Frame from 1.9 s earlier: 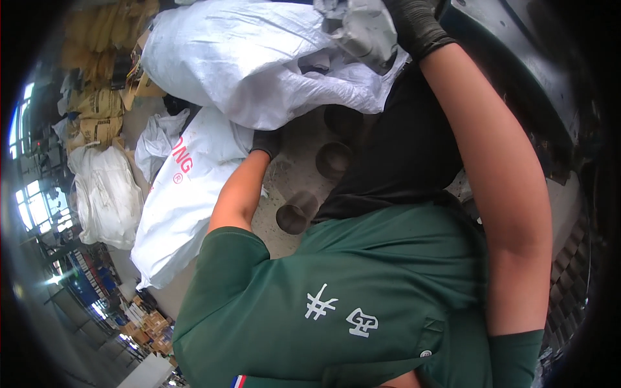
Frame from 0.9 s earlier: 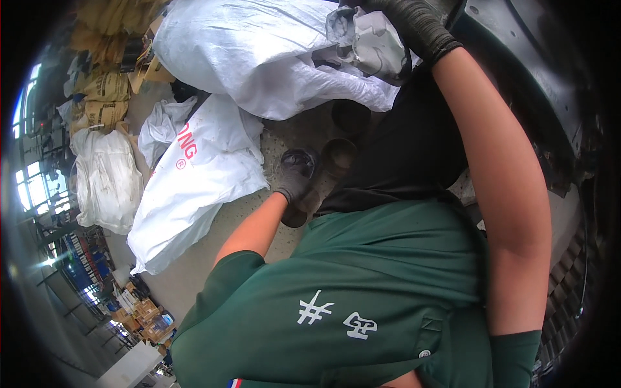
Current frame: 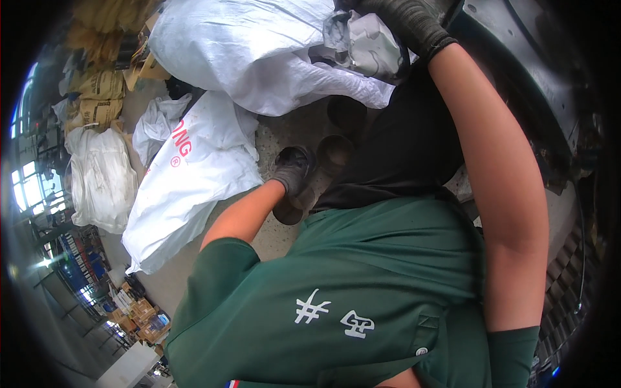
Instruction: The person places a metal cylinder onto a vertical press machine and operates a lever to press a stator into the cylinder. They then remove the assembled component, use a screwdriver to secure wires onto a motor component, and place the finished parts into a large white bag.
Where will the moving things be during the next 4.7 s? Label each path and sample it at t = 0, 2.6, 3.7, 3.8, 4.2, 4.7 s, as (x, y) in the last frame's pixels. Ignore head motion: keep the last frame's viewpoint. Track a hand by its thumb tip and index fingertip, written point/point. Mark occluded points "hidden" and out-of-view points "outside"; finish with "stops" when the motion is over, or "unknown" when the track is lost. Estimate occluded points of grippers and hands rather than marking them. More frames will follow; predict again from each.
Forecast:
large white woven sack: (264, 50) (268, 19) outside outside outside outside
left hand: (305, 173)/(306, 159) outside outside outside (308, 9)/(307, 1) (324, 128)/(327, 115)
right hand: (351, 3)/outside (387, 11)/outside outside outside outside (588, 157)/(587, 127)

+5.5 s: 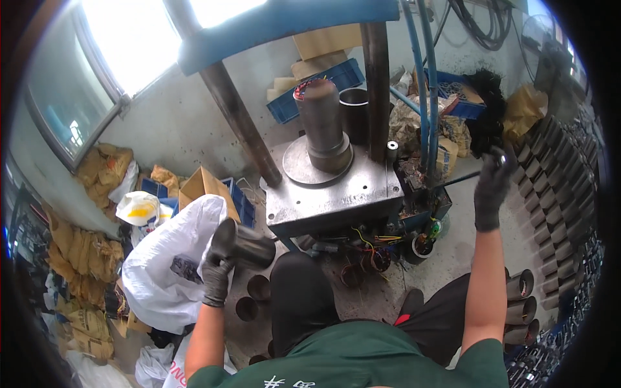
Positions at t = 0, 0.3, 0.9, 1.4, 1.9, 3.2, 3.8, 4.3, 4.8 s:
shiny metal cylinder: (244, 246) (251, 137) (309, 64) (301, 73) (306, 68) (308, 73) stops
press lever: (464, 178) (452, 174) (453, 184) (465, 182) (464, 180) (462, 213) (456, 222) stops
left hand: (234, 260)/(230, 256) (229, 163)/(225, 160) (305, 64)/(292, 57) (290, 52)/(278, 56) (292, 46)/(282, 56) (316, 138)/(301, 127) (329, 174)/(316, 153) (333, 172)/(319, 150) (332, 173)/(321, 151)
right hand: (490, 159)/(504, 144) (476, 137)/(499, 125) (477, 139)/(488, 132) (494, 138)/(495, 136) (495, 140)/(495, 138) (480, 253)/(473, 246) (467, 276)/(474, 274) (473, 273)/(478, 270) (474, 271)/(480, 272)

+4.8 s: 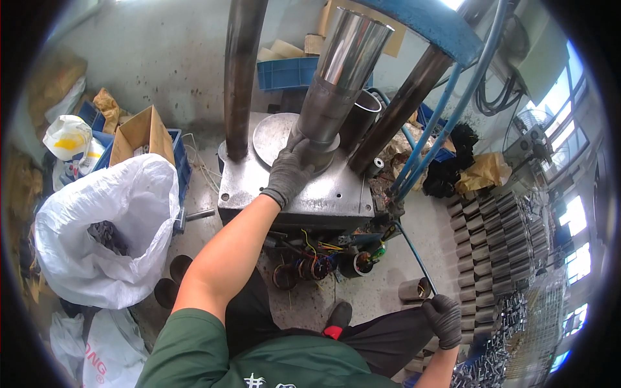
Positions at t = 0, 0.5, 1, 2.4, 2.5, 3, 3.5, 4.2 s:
right hand: (426, 305)/(431, 307) (429, 305)/(433, 305) (437, 308)/(432, 301) (430, 303)/(427, 299) (436, 297)/(431, 294) (432, 302)/(430, 300) stops

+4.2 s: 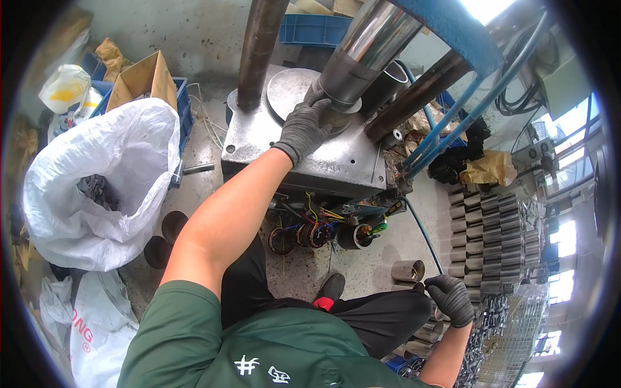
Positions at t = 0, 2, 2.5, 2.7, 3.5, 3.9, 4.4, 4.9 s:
press lever: (424, 236) (425, 233) (425, 232) (426, 231) (456, 209) (457, 194) stops
left hand: (327, 126)/(328, 100) (327, 126)/(329, 100) (326, 126)/(329, 100) (325, 125)/(327, 100) (294, 116)/(289, 97) (264, 142)/(256, 116) (289, 183)/(294, 151) (300, 174)/(303, 171)
right hand: (430, 288)/(428, 284) (439, 283)/(433, 275) (441, 282)/(434, 273) (444, 279)/(437, 270) (508, 191)/(512, 183) (510, 157)/(513, 150) (504, 157)/(507, 153) (502, 157)/(505, 154)

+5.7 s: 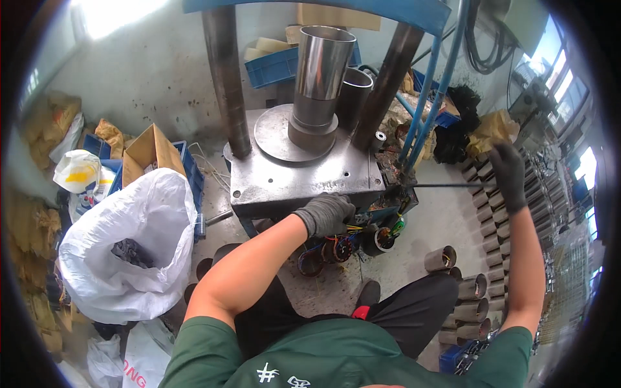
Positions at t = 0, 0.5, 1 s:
press lever: (454, 185) (430, 201) hidden
left hand: (343, 227)/(345, 217) (360, 181)/(353, 170) (325, 140)/(326, 135)
right hand: (493, 151)/(494, 149) (389, 114)/(388, 86) (310, 82)/(317, 64)

